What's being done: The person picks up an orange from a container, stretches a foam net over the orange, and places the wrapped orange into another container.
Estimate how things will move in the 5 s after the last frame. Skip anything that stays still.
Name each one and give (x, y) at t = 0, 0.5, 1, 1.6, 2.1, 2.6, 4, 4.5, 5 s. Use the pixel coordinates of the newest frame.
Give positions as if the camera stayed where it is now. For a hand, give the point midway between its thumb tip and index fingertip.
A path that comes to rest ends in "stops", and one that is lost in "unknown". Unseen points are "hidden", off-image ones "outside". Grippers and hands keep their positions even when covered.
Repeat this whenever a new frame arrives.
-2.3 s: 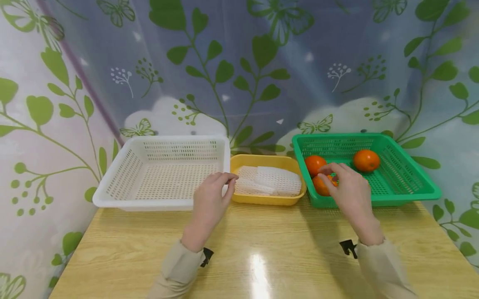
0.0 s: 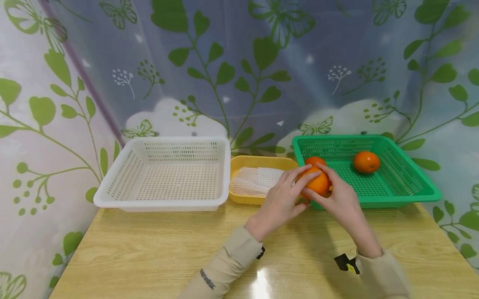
orange: (317, 182) (303, 182) (294, 187) (278, 198) (267, 215) (263, 226) (262, 231) stops
left hand: (311, 186) (303, 182) (292, 181) (277, 192) (266, 210) (264, 220) (262, 225) stops
right hand: (308, 176) (300, 176) (294, 182) (279, 196) (266, 213) (262, 222) (276, 180) (277, 175) (286, 166)

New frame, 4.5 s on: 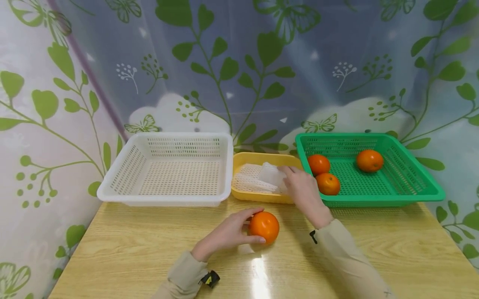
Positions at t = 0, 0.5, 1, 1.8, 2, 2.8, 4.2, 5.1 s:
white foam net: (275, 176) (284, 166) (288, 171) (279, 182) (277, 183) (273, 197) (267, 214) (264, 225)
left hand: (264, 220) (264, 221) (259, 202) (256, 184) (256, 185) (261, 185) (259, 196) (252, 207)
right hand: (280, 172) (288, 163) (292, 170) (281, 182) (278, 185) (273, 185) (278, 199) (275, 210)

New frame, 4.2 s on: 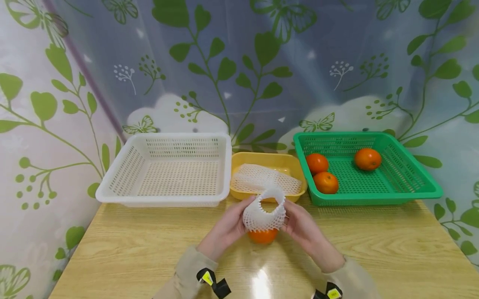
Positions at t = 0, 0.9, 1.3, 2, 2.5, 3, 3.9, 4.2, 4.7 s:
orange: (263, 228) (262, 228) (260, 227) (259, 220) (259, 221) (258, 213) (254, 208) (254, 205) (269, 202)
white foam net: (264, 212) (262, 224) (260, 222) (260, 218) (259, 221) (257, 213) (255, 211) (254, 208) (269, 203)
left hand: (257, 195) (251, 207) (249, 207) (250, 196) (254, 195) (250, 192) (246, 191) (247, 187) (259, 187)
right hand: (277, 198) (274, 209) (271, 211) (268, 205) (267, 205) (269, 198) stops

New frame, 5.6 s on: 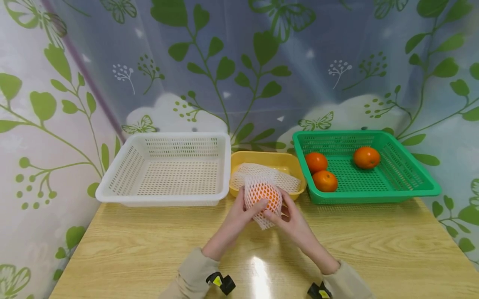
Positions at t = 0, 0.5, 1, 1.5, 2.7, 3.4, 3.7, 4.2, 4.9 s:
orange: (263, 199) (248, 182) (201, 160) (208, 177) (205, 183) stops
orange: (324, 182) (324, 182) (324, 182) (323, 180) (327, 173) (318, 161) (299, 167) (283, 171) (274, 191)
white foam net: (263, 200) (248, 182) (201, 158) (209, 174) (205, 180) stops
left hand: (261, 188) (248, 173) (206, 155) (209, 168) (212, 157) (261, 158) (277, 164) (279, 165) (273, 185)
right hand: (268, 196) (276, 183) (307, 161) (313, 168) (321, 168) (315, 157) (299, 163) (287, 171) (279, 186)

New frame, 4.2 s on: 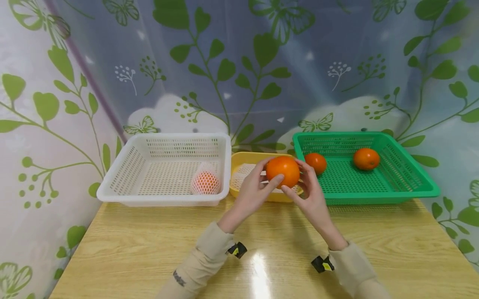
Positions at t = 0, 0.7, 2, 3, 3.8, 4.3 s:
orange: (283, 172) (274, 191) (261, 219) stops
white foam net: (245, 174) (245, 174) (245, 174) (245, 174) (252, 174) (263, 163)
left hand: (278, 166) (273, 186) (261, 213) stops
right hand: (287, 172) (278, 187) (263, 214) (264, 181) (267, 171) (277, 169)

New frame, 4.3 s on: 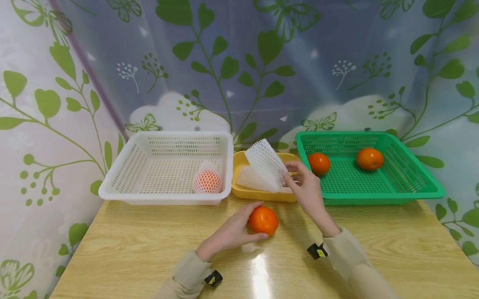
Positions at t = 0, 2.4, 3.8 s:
white foam net: (267, 163) (277, 205) (263, 218)
left hand: (264, 215) (269, 189) (252, 201)
right hand: (280, 169) (272, 194) (272, 204)

